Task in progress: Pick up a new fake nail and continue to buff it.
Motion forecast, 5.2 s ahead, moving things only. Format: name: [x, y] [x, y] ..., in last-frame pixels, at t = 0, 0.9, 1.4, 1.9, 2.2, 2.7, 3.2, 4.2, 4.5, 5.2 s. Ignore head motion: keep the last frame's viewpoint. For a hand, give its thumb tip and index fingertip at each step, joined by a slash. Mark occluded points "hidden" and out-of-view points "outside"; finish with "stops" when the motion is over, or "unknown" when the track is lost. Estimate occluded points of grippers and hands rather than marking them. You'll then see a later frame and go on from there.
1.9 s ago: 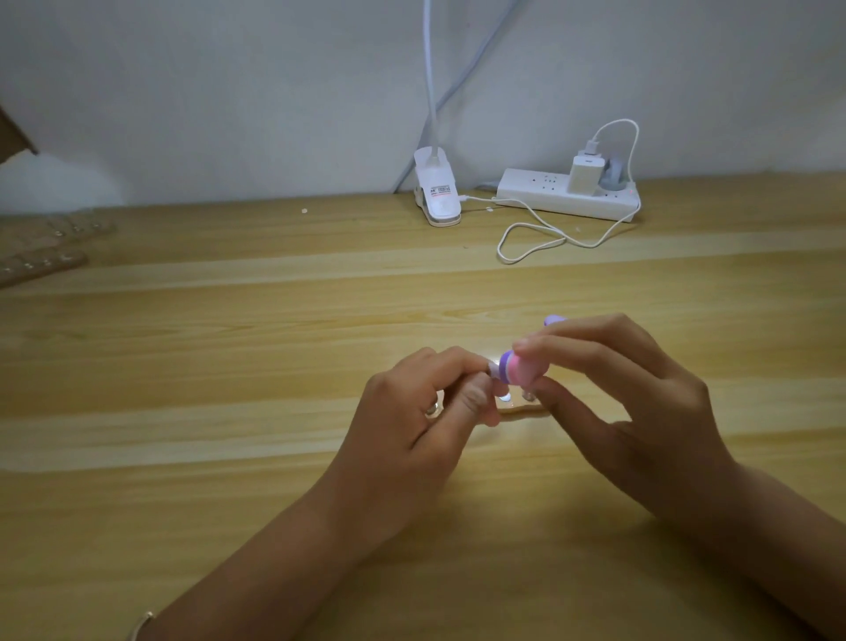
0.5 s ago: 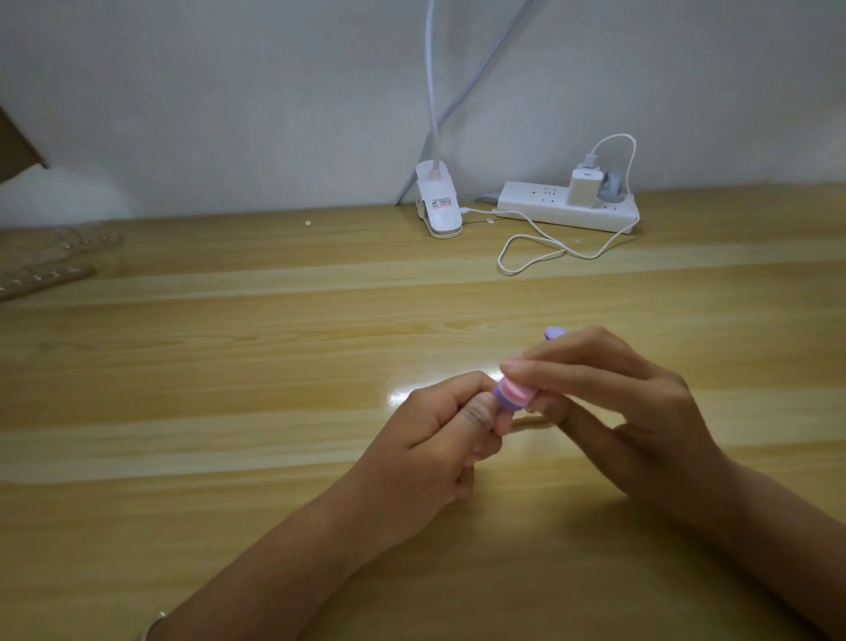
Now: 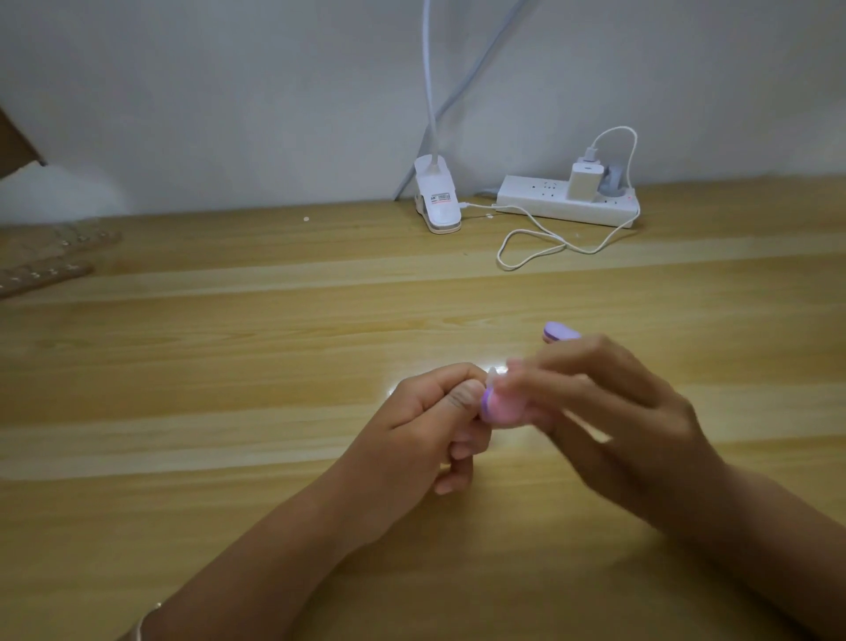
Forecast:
pink and purple nail buffer: [505, 404] [519, 390] [499, 411] [552, 342] [586, 389] [584, 395] [597, 356] [536, 362] [536, 363] [552, 342]
fake nail on metal peg: [492, 378] hidden hidden [508, 396] [507, 388] [513, 390] [506, 372] [508, 376] [508, 377] [504, 371]
left hand: [485, 386]/[496, 428] [497, 394]/[519, 423] [507, 398]/[525, 421] [498, 398]/[517, 426] [504, 417]/[527, 416] [512, 411]/[533, 387] [507, 396]/[510, 352] [499, 396]/[513, 364] [499, 384]/[523, 363] [485, 374]/[518, 366]
right hand: [527, 390]/[508, 367] [535, 386]/[521, 349] [522, 394]/[502, 367] [555, 355]/[553, 327] [572, 404]/[555, 374] [527, 387]/[522, 380] [578, 379]/[567, 335] [551, 363]/[542, 322] [554, 362]/[548, 319] [568, 346]/[568, 301]

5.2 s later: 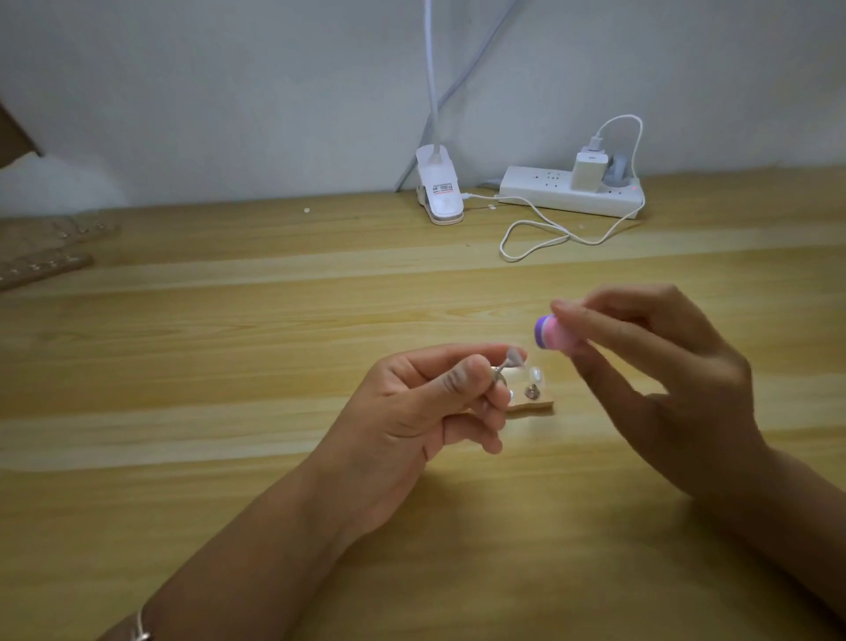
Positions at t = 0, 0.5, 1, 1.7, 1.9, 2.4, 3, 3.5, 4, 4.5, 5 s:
pink and purple nail buffer: [556, 332] [523, 363] [576, 314] [587, 388] [591, 394] [588, 406] [600, 411] [583, 427] [599, 409] [602, 387] [599, 380]
fake nail on metal peg: [509, 361] [491, 366] [501, 347] [512, 383] [511, 390] [512, 398] [515, 393] [501, 394] [516, 390] [529, 382] [511, 390]
left hand: [489, 364]/[523, 356] [471, 354]/[505, 353] [482, 364]/[505, 342] [494, 387]/[508, 376] [508, 397]/[525, 381] [506, 400]/[523, 386] [504, 402]/[516, 383] [502, 403]/[507, 398] [517, 403]/[520, 387] [490, 407]/[484, 369] [471, 405]/[473, 382]
right hand: [573, 336]/[573, 290] [545, 360]/[538, 316] [574, 327]/[569, 300] [525, 382]/[511, 374] [521, 386]/[515, 381] [524, 397]/[514, 386] [521, 393]/[519, 375] [516, 390]/[505, 376] [515, 406]/[516, 390] [528, 386]/[538, 375] [528, 388]/[527, 357]

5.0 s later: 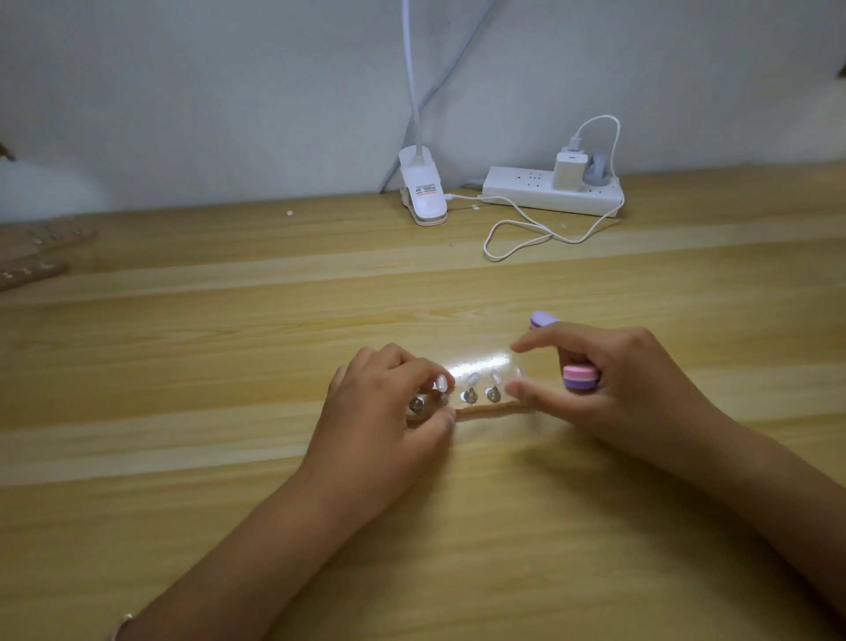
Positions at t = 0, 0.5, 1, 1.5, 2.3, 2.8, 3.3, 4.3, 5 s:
pink and purple nail buffer: [580, 377] [602, 365] [580, 393] [501, 373] [478, 406] [480, 403] [495, 380] [499, 379] [477, 409]
fake nail on metal peg: [518, 378] [529, 371] [487, 373] hidden hidden hidden [474, 363] hidden hidden
left hand: [456, 404]/[458, 382] [457, 404]/[460, 376] [494, 382]/[502, 384] [487, 383]/[503, 378] [483, 388]/[495, 376] [474, 384]/[492, 370] [480, 380]/[498, 368] [480, 389]/[498, 379] [471, 396]/[496, 382]
right hand: [510, 386]/[510, 355] [532, 379]/[540, 361] [496, 391]/[494, 352] [512, 376]/[487, 351] [503, 396]/[477, 372] [506, 394]/[483, 369] [511, 378]/[495, 353] [517, 371]/[494, 346] [504, 393]/[475, 373]

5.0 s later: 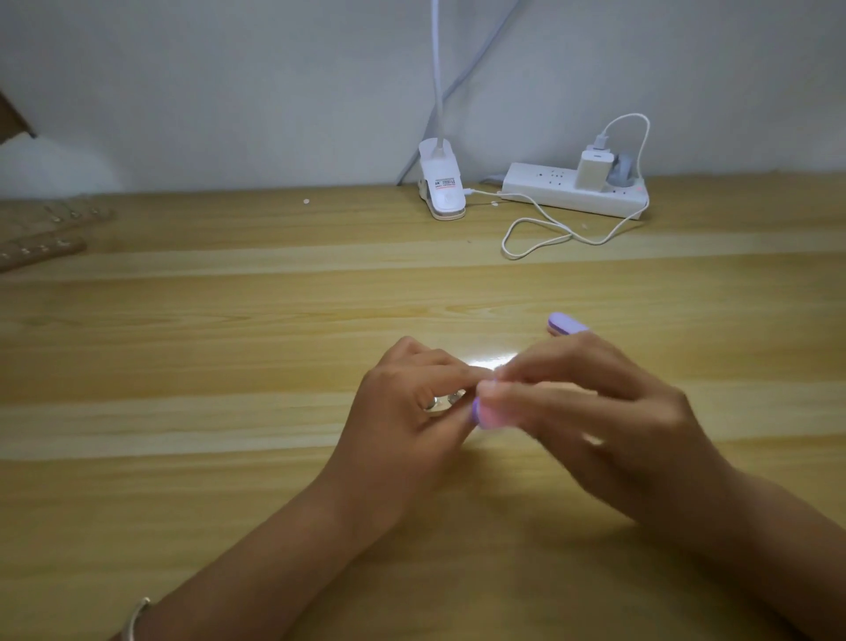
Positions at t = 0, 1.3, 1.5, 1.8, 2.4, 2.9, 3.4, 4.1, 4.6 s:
pink and purple nail buffer: [493, 410] [520, 376] [514, 392] [517, 384] [531, 358] [502, 401] [502, 397] [578, 353] [583, 383]
left hand: [487, 395]/[513, 382] [504, 382]/[515, 370] [508, 381]/[522, 364] [510, 383]/[524, 386] [503, 379]/[514, 391] [498, 387]/[515, 377] [495, 385]/[510, 379] [498, 385]/[513, 377] [516, 393]/[523, 374]
right hand: [522, 394]/[493, 372] [532, 378]/[518, 353] [528, 387]/[516, 360] [531, 380]/[522, 351] [542, 361]/[531, 338] [533, 381]/[505, 355] [522, 382]/[504, 357] [573, 361]/[552, 344] [518, 391]/[520, 374]

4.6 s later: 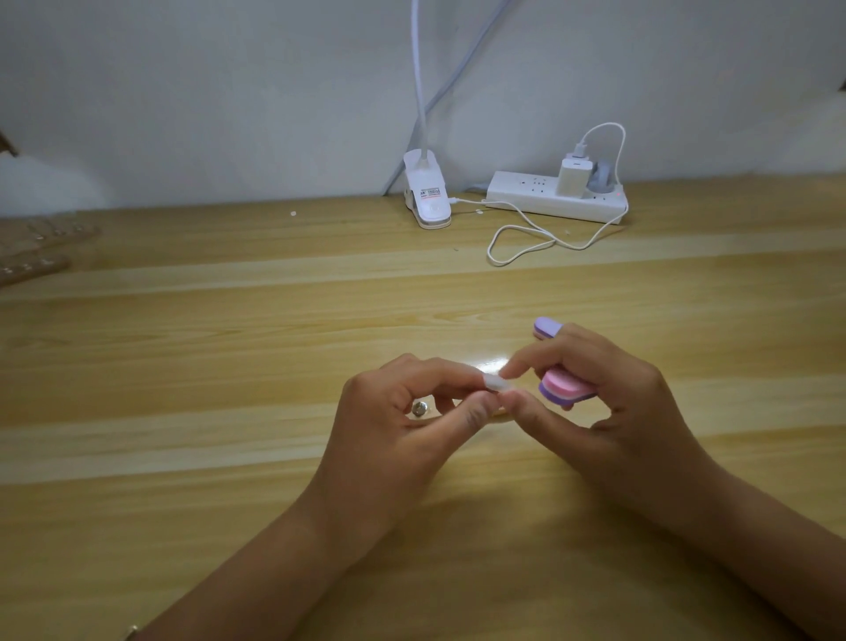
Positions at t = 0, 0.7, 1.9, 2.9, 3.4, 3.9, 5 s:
pink and purple nail buffer: [567, 386] [594, 397] [503, 385] [530, 348] [515, 358] [507, 373] [531, 341]
fake nail on metal peg: [496, 383] [504, 383] hidden [490, 377] [488, 383] [485, 387] [485, 368]
left hand: [503, 398]/[509, 380] [519, 420]/[512, 349] [521, 422]/[504, 372] [512, 419]/[499, 370] [516, 427]/[498, 380] [516, 426]/[497, 382] [503, 411]/[496, 367]
right hand: [505, 396]/[506, 380] [523, 381]/[523, 361] [514, 389]/[513, 349] [532, 366]/[542, 332] [526, 366]/[521, 341] [519, 372]/[510, 352] [538, 349]/[539, 332]

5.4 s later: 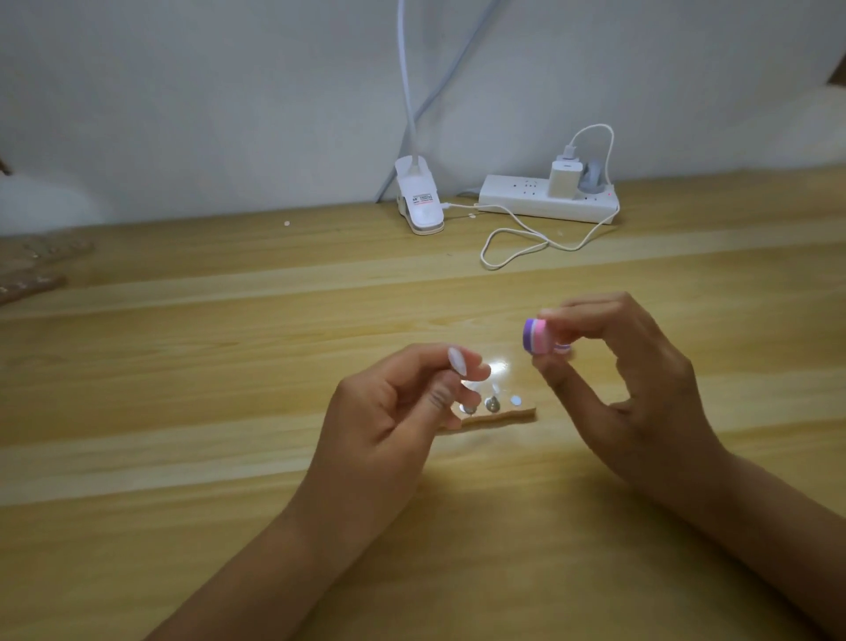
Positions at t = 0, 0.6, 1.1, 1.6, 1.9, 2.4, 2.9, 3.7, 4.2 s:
pink and purple nail buffer: [541, 336] [492, 399] [508, 383] [524, 362] [502, 394] [525, 369] [506, 379] [517, 381] [498, 393]
fake nail on metal peg: [457, 362] [473, 376] [482, 382] [471, 373] [481, 383] [487, 394] [478, 391] stops
left hand: [457, 371]/[480, 362] [473, 390]/[500, 379] [482, 396]/[505, 386] [475, 385]/[487, 373] [494, 405]/[495, 396] [483, 407]/[495, 412] [476, 399]/[497, 407] [477, 391]/[491, 428] [475, 393]/[489, 433]
right hand: [544, 349]/[545, 321] [504, 388]/[490, 371] [518, 382]/[507, 359] [544, 358]/[532, 328] [521, 380]/[497, 355] [537, 367]/[520, 341] [533, 367]/[500, 349] [529, 377]/[508, 347] [522, 377]/[493, 364]

